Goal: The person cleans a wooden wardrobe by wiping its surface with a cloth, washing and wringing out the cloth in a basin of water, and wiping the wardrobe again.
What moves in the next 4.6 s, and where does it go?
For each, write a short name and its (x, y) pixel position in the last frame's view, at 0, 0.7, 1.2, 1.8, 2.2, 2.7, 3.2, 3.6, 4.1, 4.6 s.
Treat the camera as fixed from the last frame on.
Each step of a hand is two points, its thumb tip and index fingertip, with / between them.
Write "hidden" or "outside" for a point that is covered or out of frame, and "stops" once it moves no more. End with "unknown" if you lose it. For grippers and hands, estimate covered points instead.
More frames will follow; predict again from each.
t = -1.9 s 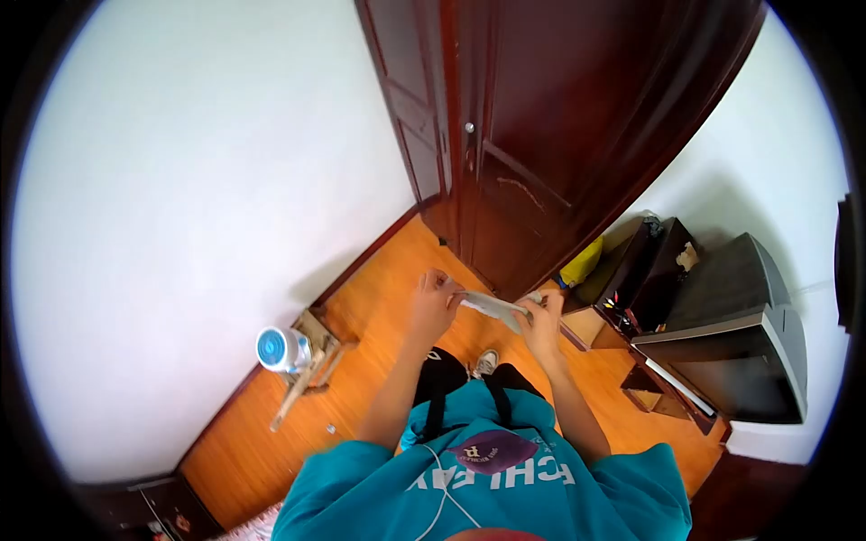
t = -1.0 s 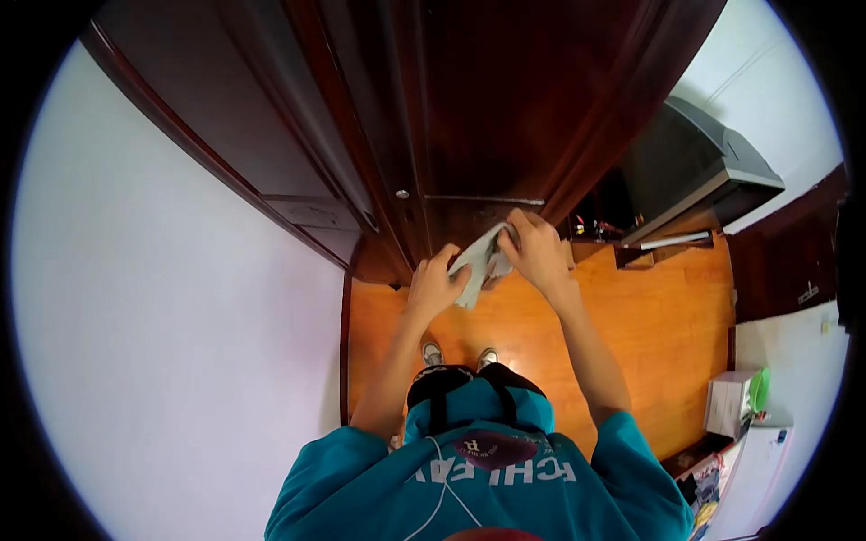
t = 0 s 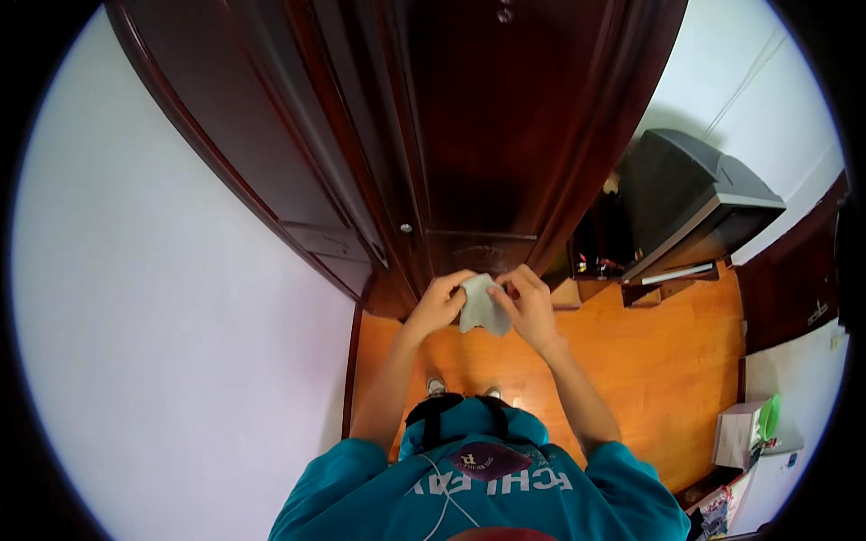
light grey cloth: (483, 304) (452, 215) (444, 113) (435, 1) outside (405, 50) (445, 34) outside (563, 31) (542, 114)
left hand: (466, 288)/(480, 282) (423, 216)/(433, 197) (458, 152)/(436, 114) (443, 43)/(421, 4) (468, 49)/(445, 7) (418, 86)/(390, 54) (459, 75)/(431, 35) outside (555, 78)/(549, 38) (540, 147)/(534, 116)
right hand: (496, 293)/(503, 284) (470, 202)/(482, 196) (465, 128)/(458, 105) (419, 64)/(437, 7) (438, 65)/(466, 5) (385, 116)/(401, 52) (423, 95)/(449, 37) outside (562, 94)/(569, 44) (540, 166)/(545, 122)

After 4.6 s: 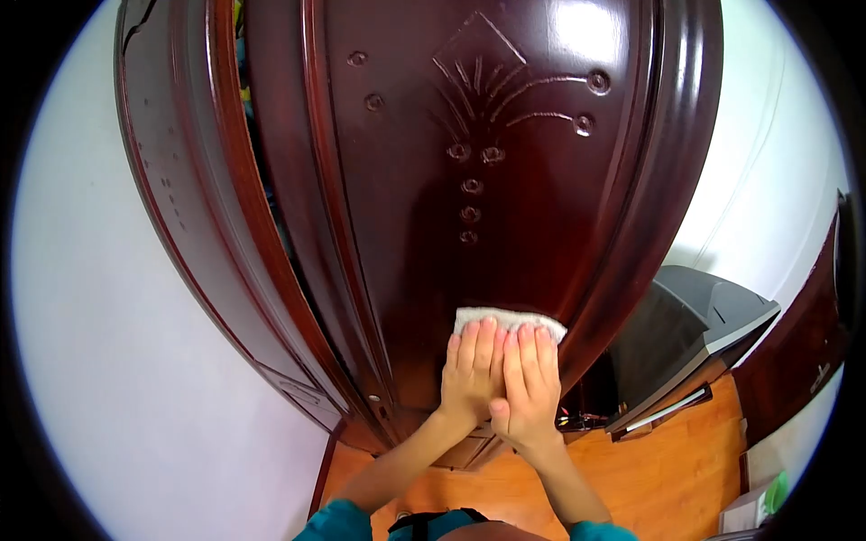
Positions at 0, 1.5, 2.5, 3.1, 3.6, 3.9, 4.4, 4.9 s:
light grey cloth: (509, 326) (619, 242) (451, 279) (359, 249) (366, 283) (412, 345) (472, 302) (522, 307)
left hand: (506, 355)/(501, 326) (603, 294)/(604, 247) (442, 326)/(432, 278) (376, 288)/(339, 245) (377, 314)/(345, 277) (407, 369)/(403, 341) (469, 331)/(453, 299) (514, 345)/(506, 306)
right hand: (493, 398)/(511, 338) (611, 346)/(625, 263) (435, 348)/(448, 288) (325, 329)/(357, 268) (330, 355)/(363, 295) (378, 389)/(404, 349) (447, 377)/(472, 314) (502, 394)/(526, 320)

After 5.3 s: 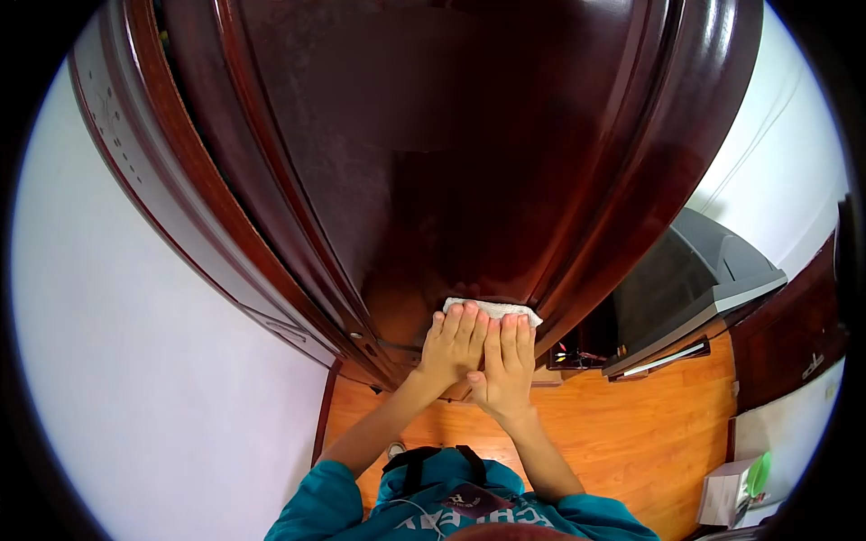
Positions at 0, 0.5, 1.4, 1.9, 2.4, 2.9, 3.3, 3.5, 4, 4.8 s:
light grey cloth: (492, 311) (498, 313) (566, 251) (534, 268) (443, 262) (392, 264) (336, 202) (379, 208) (447, 222) (390, 251)
left hand: (484, 329)/(482, 307) (483, 330)/(487, 302) (544, 289)/(559, 247) (518, 300)/(520, 262) (440, 291)/(420, 258) (401, 289)/(363, 257) (367, 238)/(285, 201) (408, 251)/(333, 205) (447, 265)/(423, 220) (428, 299)/(374, 269)
right hand: (467, 372)/(490, 320) (466, 370)/(496, 316) (529, 343)/(562, 264) (505, 351)/(530, 279) (404, 341)/(435, 272) (356, 337)/(390, 274) (288, 303)/(338, 217) (327, 312)/(383, 225) (384, 332)/(454, 227) (351, 329)/(380, 259)

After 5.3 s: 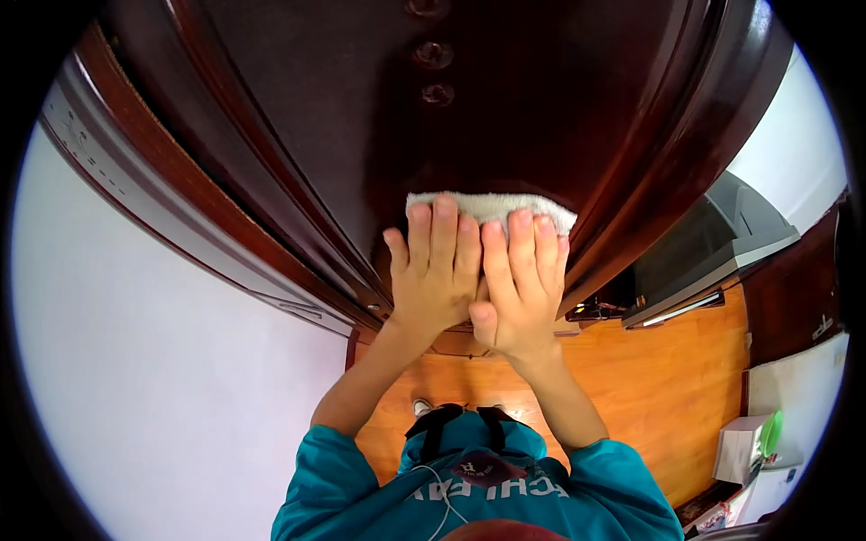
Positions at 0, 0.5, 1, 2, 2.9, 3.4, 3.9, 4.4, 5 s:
light grey cloth: (490, 211) (496, 210) (355, 236) (500, 261) (469, 279) (533, 277) (559, 278) (537, 290) (381, 273)
left hand: (483, 250)/(462, 208) (475, 258)/(465, 202) (363, 264)/(326, 241) (478, 287)/(477, 261) (463, 294)/(451, 277) (525, 302)/(526, 276) (545, 301)/(553, 274) (514, 320)/(525, 293) (375, 302)/(357, 275)
right hand: (480, 299)/(483, 224) (490, 256)/(487, 217) (370, 277)/(347, 245) (490, 299)/(492, 269) (477, 310)/(469, 284) (538, 313)/(536, 285) (554, 312)/(559, 287) (529, 325)/(533, 299) (385, 314)/(371, 286)

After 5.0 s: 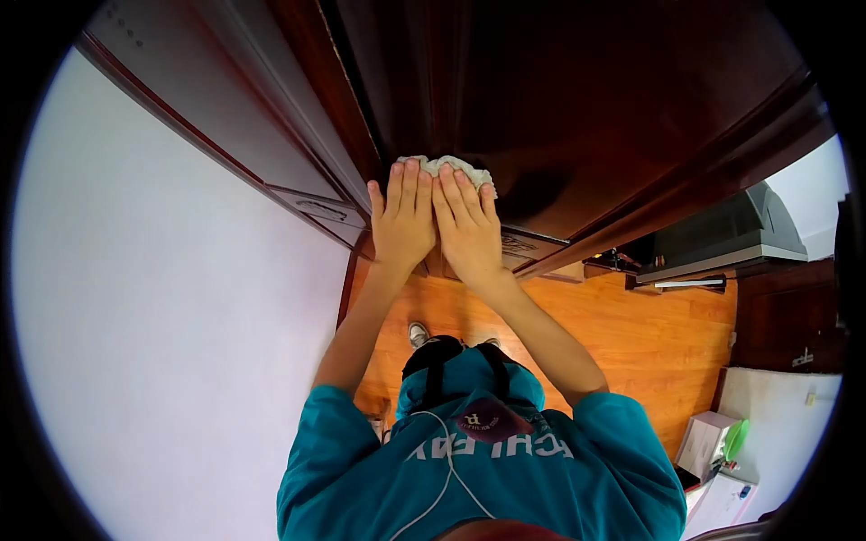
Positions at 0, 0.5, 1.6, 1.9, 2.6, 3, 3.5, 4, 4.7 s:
light grey cloth: (445, 170) (511, 199) (503, 182) (447, 154) (460, 182) (507, 193) (553, 202) (581, 202) (617, 199)
left hand: (428, 202)/(415, 169) (494, 228)/(493, 201) (490, 207)/(488, 174) (432, 179)/(422, 146) (455, 197)/(439, 171) (500, 209)/(492, 185) (547, 215)/(543, 200) (578, 219)/(588, 192) (605, 222)/(636, 200)
right hand: (444, 215)/(435, 181) (515, 242)/(514, 211) (498, 223)/(499, 191) (443, 200)/(436, 165) (466, 220)/(460, 189) (507, 230)/(507, 201) (552, 236)/(553, 210) (578, 235)/(581, 211) (598, 229)/(610, 208)

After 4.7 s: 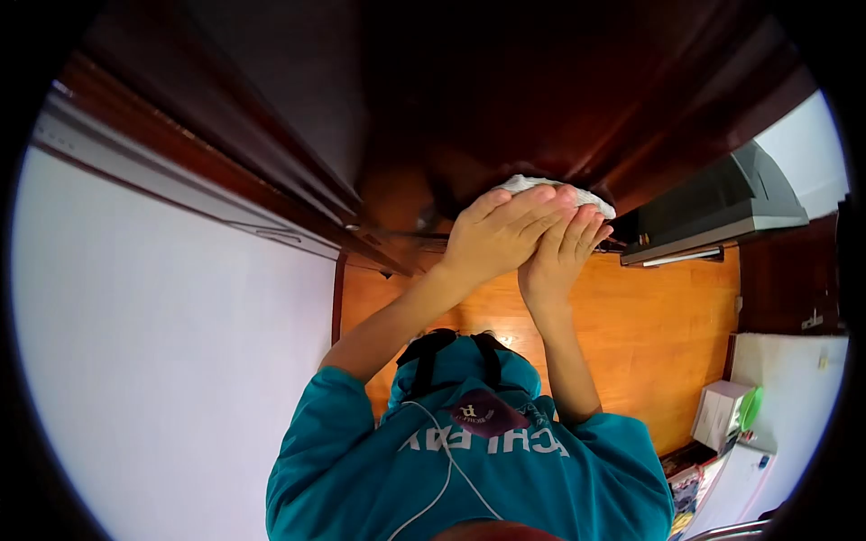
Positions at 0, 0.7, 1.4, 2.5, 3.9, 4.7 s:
light grey cloth: (556, 192) (396, 183) (519, 215) (480, 237) (373, 206) (404, 209)
left hand: (543, 220)/(572, 194) (409, 199)/(365, 175) (511, 235)/(522, 210) (470, 253)/(477, 232) (374, 221)/(362, 197) (410, 220)/(388, 195)
right hand: (544, 227)/(552, 202) (421, 229)/(406, 196) (518, 255)/(523, 227) (478, 272)/(482, 244) (390, 247)/(373, 216) (421, 250)/(415, 218)

